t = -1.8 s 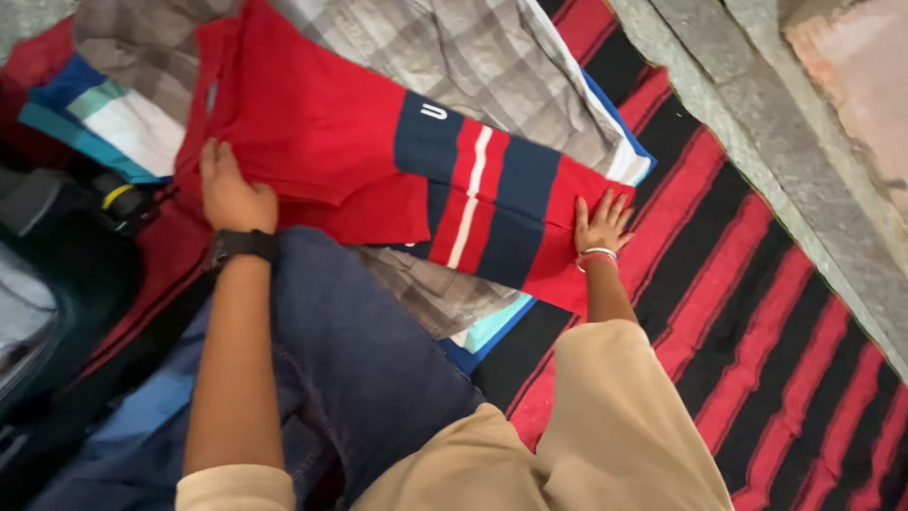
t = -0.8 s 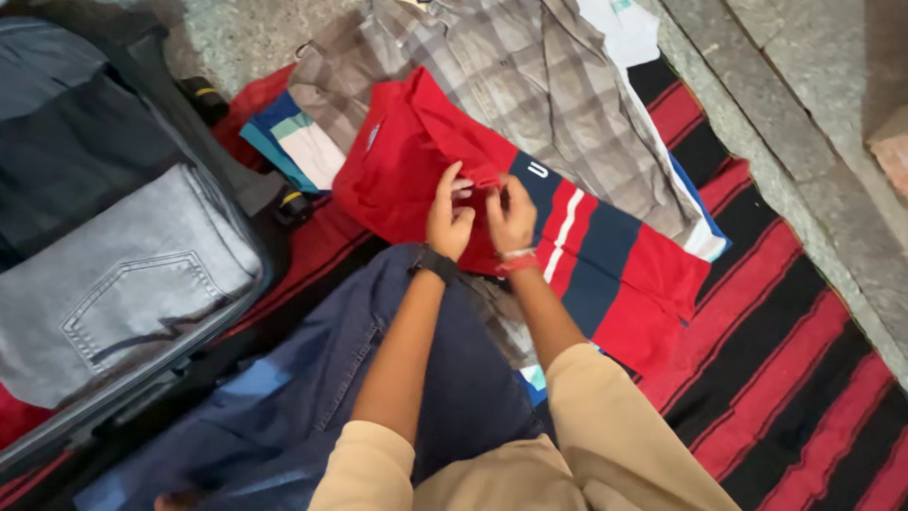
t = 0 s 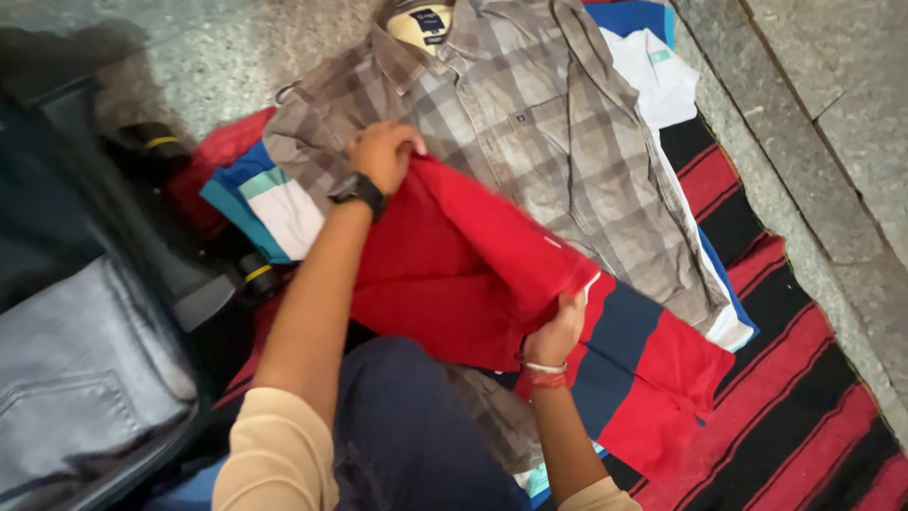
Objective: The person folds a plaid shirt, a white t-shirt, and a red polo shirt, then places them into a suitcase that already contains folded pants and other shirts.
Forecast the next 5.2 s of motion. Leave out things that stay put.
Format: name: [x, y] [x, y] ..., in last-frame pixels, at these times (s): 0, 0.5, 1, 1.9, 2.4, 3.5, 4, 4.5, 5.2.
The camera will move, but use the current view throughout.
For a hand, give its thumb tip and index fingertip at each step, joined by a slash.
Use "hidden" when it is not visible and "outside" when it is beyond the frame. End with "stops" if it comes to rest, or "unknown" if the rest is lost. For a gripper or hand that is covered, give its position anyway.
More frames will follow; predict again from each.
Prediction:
red polo shirt with navy stripes: [532, 298] [527, 304] [502, 296] [511, 300] [503, 295] [498, 294] [496, 281] [495, 290] [492, 300]
left hand: [408, 150]/[419, 151] [388, 154]/[399, 147] [453, 229]/[467, 202] [473, 242]/[451, 195] [471, 258]/[448, 195] [487, 345]/[493, 315] [493, 343]/[499, 317] [496, 346]/[500, 324] [499, 346]/[507, 336]
right hand: [560, 298]/[555, 289] [530, 289]/[542, 270] [498, 297]/[537, 257] [516, 272]/[534, 258] [490, 286]/[528, 253] [639, 392]/[683, 381] [686, 395]/[704, 412] [704, 394]/[705, 403] [656, 368]/[674, 363]

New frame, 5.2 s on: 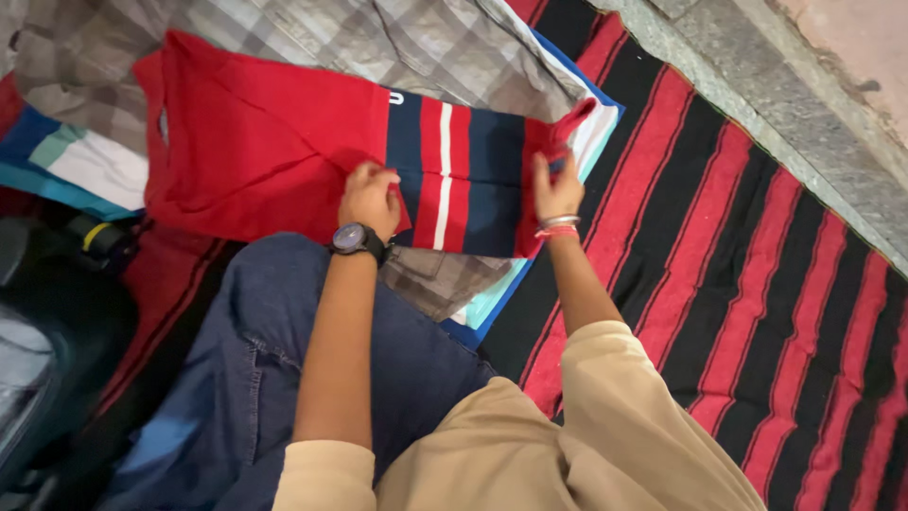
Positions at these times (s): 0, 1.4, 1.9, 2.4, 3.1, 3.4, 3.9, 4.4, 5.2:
red polo shirt with navy stripes: [369, 153] [276, 103] [223, 92] [233, 100] [286, 100] [299, 107] [352, 121] [337, 126] [311, 112]
left hand: [390, 192]/[393, 180] [315, 133]/[281, 137] [266, 130]/[211, 134] [304, 136]/[245, 124] [416, 181]/[408, 165] [420, 190]/[411, 183] [448, 229]/[454, 204] [380, 209]/[373, 167] [243, 156]/[243, 151]
right hand: [540, 162]/[557, 154] [306, 90]/[328, 71] [244, 72]/[257, 42] [284, 84]/[275, 70] [432, 94]/[432, 102] [415, 93]/[421, 97] [478, 84]/[488, 76] [468, 60]/[472, 56] [341, 31]/[345, 15]

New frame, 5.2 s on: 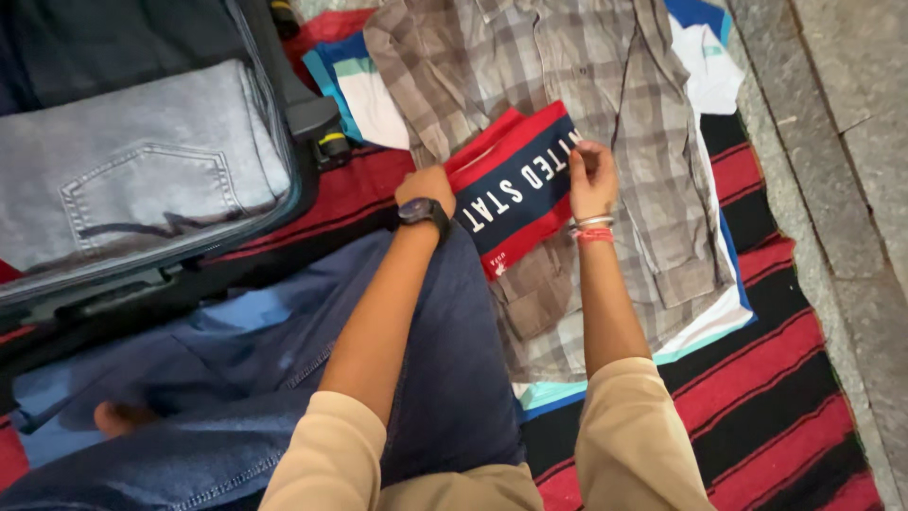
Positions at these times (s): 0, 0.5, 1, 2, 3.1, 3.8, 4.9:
red polo shirt with navy stripes: [511, 187] [503, 190] [531, 183] [424, 116] [181, 253] outside outside
left hand: [440, 186]/[440, 182] [426, 180]/[421, 174] [453, 166]/[460, 162] [158, 304]/[178, 272] [42, 275]/outside outside outside
right hand: [575, 152]/[581, 143] [544, 182]/[568, 162] [566, 201]/[557, 201] [428, 160]/[488, 75] [265, 212]/[257, 173] outside outside

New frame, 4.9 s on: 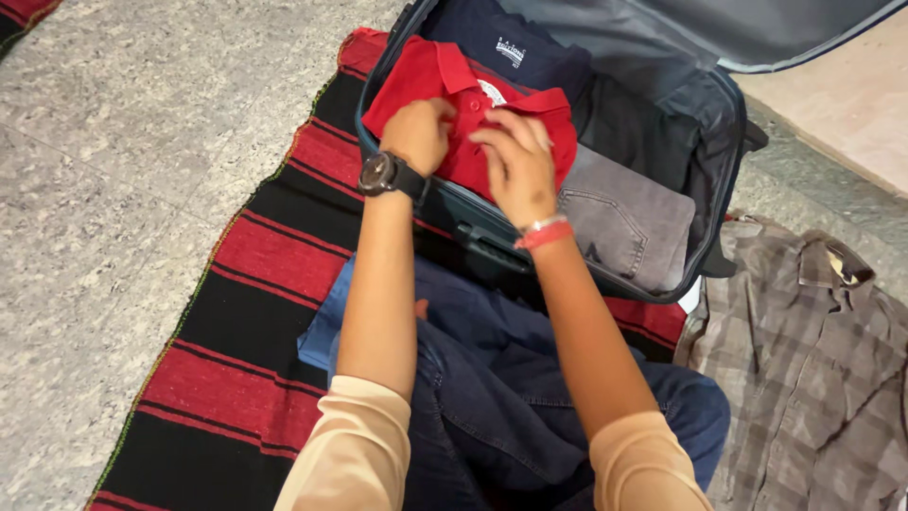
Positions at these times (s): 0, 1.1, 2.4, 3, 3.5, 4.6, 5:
left hand: [454, 127]/[454, 116] [451, 128]/[447, 133] [451, 142]/[444, 141] [452, 158]/[450, 138] [463, 160]/[447, 145] [469, 109]/[468, 104] [479, 123]/[470, 117]
right hand: [488, 152]/[478, 141] [467, 156]/[470, 135] [466, 155]/[475, 145] [472, 160]/[469, 139] [471, 160]/[474, 138] [497, 138]/[499, 113] [489, 140]/[491, 113]

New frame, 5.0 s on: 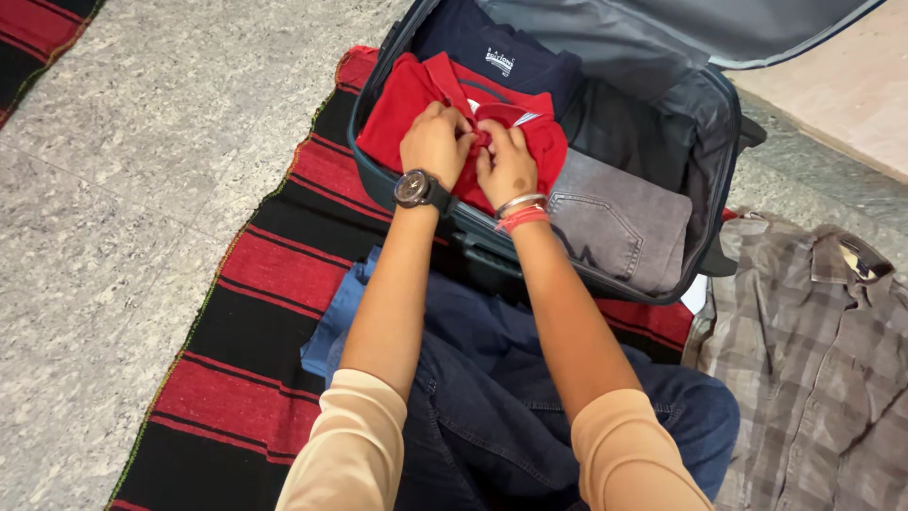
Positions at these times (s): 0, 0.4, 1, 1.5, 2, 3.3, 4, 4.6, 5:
red polo shirt with navy stripes: [465, 132] [460, 130] [462, 127] [464, 129] [464, 124] [452, 145] [459, 165] stops
blue cloth: [333, 315] [333, 315] [333, 315] [333, 315] [333, 315] [464, 343] [492, 352] [565, 391] [606, 389]
left hand: [470, 135]/[461, 130] [469, 128]/[462, 124] [474, 129]/[474, 125] [457, 134]/[468, 129] [468, 138]/[470, 129] [482, 195]/[477, 158] [565, 313]/[566, 294] [600, 462]/[606, 407] [574, 403]/[578, 350]
right hand: [482, 151]/[482, 125] [484, 141]/[484, 128] [478, 142]/[485, 125] [484, 147]/[485, 131] [488, 141]/[487, 128] [463, 353]/[476, 308] [457, 349]/[459, 341] [463, 336]/[469, 333] [463, 366]/[470, 364]

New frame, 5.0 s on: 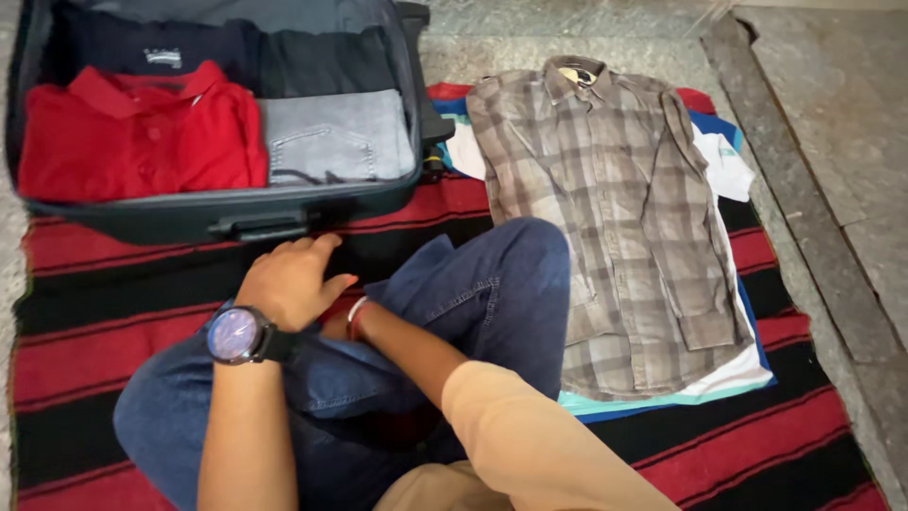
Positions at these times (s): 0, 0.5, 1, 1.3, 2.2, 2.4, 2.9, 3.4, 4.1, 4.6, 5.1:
grey-brown plaid shirt: [607, 227] [607, 227] [607, 227] [607, 227] [607, 227] [607, 227] [607, 227] [607, 227] [591, 226] [608, 215] [603, 190]
blue cloth: [418, 267] [409, 260] [406, 248] [443, 208] stops
left hand: [348, 283]/[333, 240] [316, 278]/[303, 251] [308, 281]/[302, 251] [310, 277]/[304, 246] [342, 275]/[340, 247] [394, 232]/[399, 211] [565, 250]/[559, 236] [505, 184]/[481, 159] [493, 142]/[486, 127] [531, 108]/[514, 90] [501, 86]/[502, 79]
right hand: [309, 328]/[319, 323] [310, 313]/[319, 314] [295, 311]/[293, 304] [364, 269]/[365, 243] [518, 338]/[544, 312] [525, 341]/[539, 314] [518, 344]/[541, 314] [523, 347]/[540, 324] [555, 348]/[552, 348] [520, 327]/[551, 306] [612, 352]/[624, 330]

